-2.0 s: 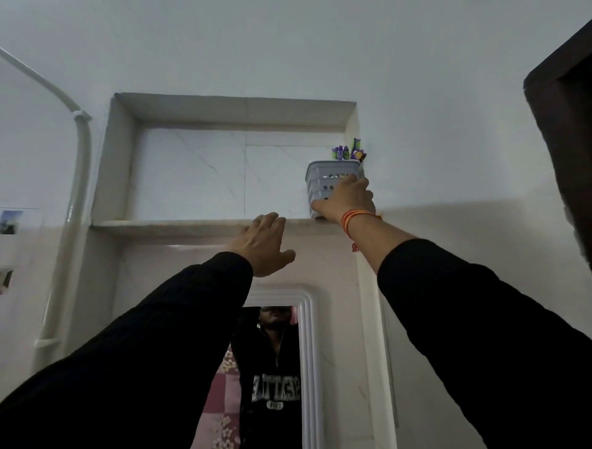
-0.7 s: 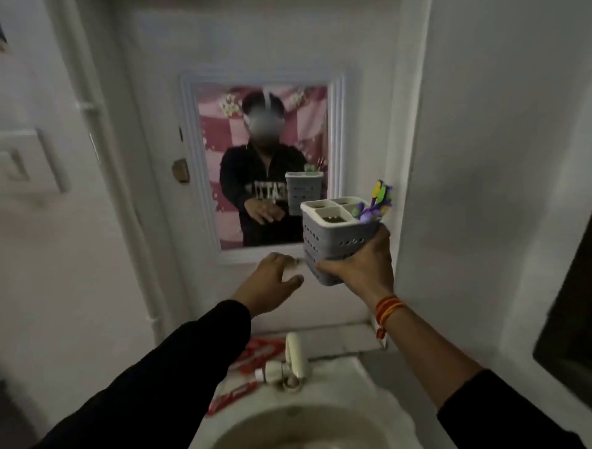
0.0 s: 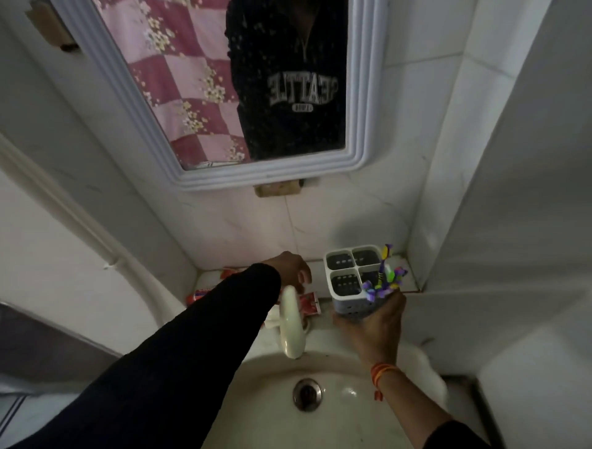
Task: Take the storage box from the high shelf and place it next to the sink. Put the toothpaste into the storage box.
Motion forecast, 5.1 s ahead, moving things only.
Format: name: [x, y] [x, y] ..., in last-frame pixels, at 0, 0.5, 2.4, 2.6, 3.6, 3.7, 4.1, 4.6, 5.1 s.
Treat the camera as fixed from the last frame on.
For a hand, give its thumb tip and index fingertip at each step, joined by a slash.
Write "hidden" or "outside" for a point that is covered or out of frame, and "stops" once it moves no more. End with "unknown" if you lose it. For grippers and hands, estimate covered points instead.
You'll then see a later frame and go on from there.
grey perforated storage box with toothbrushes: [357, 280] [359, 281] [352, 283] [351, 283] [344, 283] [344, 283] [345, 286] [345, 283] [344, 275]
red toothpaste tube with white cap: [309, 304] [306, 300] [274, 288] [275, 286] [351, 230] [355, 232] [363, 259] [359, 249] [353, 254]
left hand: [298, 295]/[305, 284] [302, 294]/[305, 287] [272, 267]/[275, 264] [275, 266]/[275, 261] [346, 211]/[344, 205] [351, 213]/[350, 206] [356, 248]/[361, 246] [360, 239]/[351, 242] [283, 269]/[284, 263]
right hand: [333, 314]/[381, 289] [335, 317]/[378, 284] [375, 271]/[354, 297] [351, 322]/[361, 302] [346, 316]/[359, 279] [346, 318]/[359, 277] [349, 314]/[356, 282] [348, 311]/[355, 278] [349, 312]/[356, 274]

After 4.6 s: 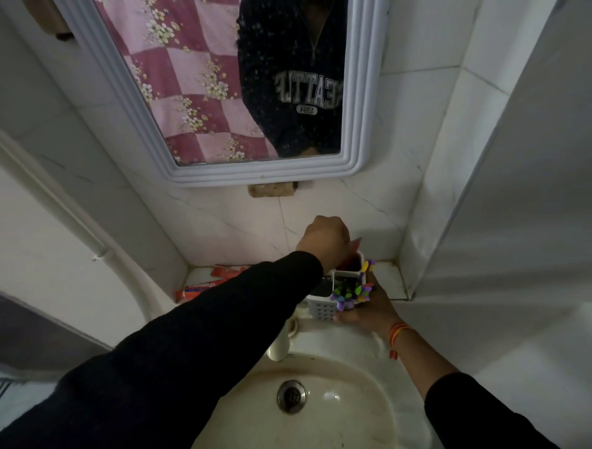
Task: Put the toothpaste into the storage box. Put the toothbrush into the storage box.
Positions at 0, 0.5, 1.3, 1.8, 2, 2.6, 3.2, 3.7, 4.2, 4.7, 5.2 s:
red toothpaste tube: [277, 278] [277, 278] [289, 240] [360, 229] [358, 234] [378, 230] [344, 258] [352, 263] stops
red toothpaste tube: [245, 293] [245, 293] [245, 293] [245, 293] [245, 293] [245, 293] [245, 293] [245, 293] [266, 268] [309, 258] [315, 287]
red toothpaste tube: [228, 271] [228, 271] [228, 271] [228, 271] [228, 271] [228, 271] hidden hidden hidden hidden [252, 281]
left hand: [351, 244]/[342, 247] [273, 270]/[275, 264] [293, 244]/[285, 243] [368, 218]/[352, 232] [368, 223]/[345, 235] [367, 236]/[358, 235] [348, 250]/[352, 240] [253, 289]/[256, 275] [284, 270]/[275, 264] [315, 248]/[321, 244] [255, 280]/[254, 269]

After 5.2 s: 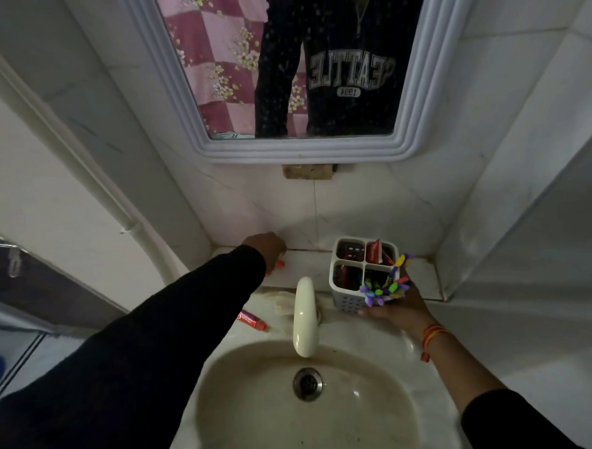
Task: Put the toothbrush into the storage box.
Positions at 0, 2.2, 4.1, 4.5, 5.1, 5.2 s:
grey perforated storage box with toothbrushes: [364, 274] [363, 280] [359, 303] stops
red toothpaste tube: [277, 266] [345, 264] [345, 264] hidden hidden hidden
flattened red toothpaste tube: hidden [263, 243] [347, 327] stops
small red toothpaste tube with red cap: [251, 319] [251, 319] [252, 281] [338, 279] [348, 303] [345, 308]
left hand: [280, 266]/[278, 253] [280, 238]/[263, 245] [259, 286]/[243, 283] [336, 278]/[342, 266] [344, 287]/[350, 291] [342, 287]/[344, 288]
right hand: [363, 314]/[375, 271] [359, 320]/[375, 296] [362, 340]/[375, 310] [359, 339]/[378, 303] [380, 297]/[367, 308] [389, 296]/[366, 301]

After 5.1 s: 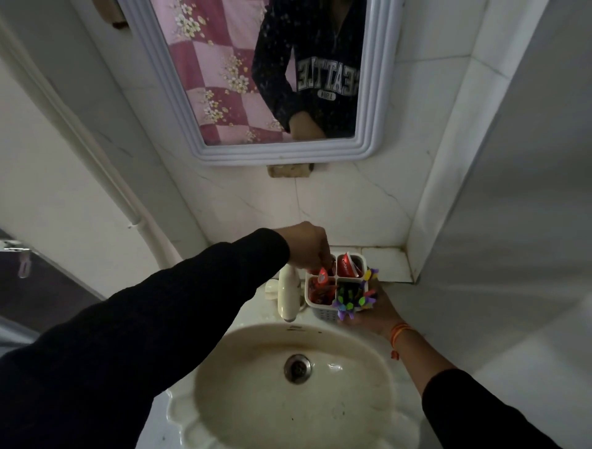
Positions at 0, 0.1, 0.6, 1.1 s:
grey perforated storage box with toothbrushes: [336, 285] [336, 286] [365, 251] [382, 249]
red toothpaste tube with white cap: [346, 266] [346, 266] [383, 228] [395, 226]
red toothpaste tube: hidden hidden [349, 222] [364, 224]
flattened red toothpaste tube: [322, 293] [322, 293] [357, 240] [376, 237]
small red toothpaste tube with red cap: [323, 276] [322, 281] [360, 224] [374, 224]
left hand: [319, 263]/[326, 268] [318, 263]/[321, 267] [322, 256]/[326, 248] [352, 261]/[360, 257]
right hand: [353, 275]/[344, 287] [360, 274]/[343, 281] [363, 289]/[365, 262] [381, 278]/[391, 260]

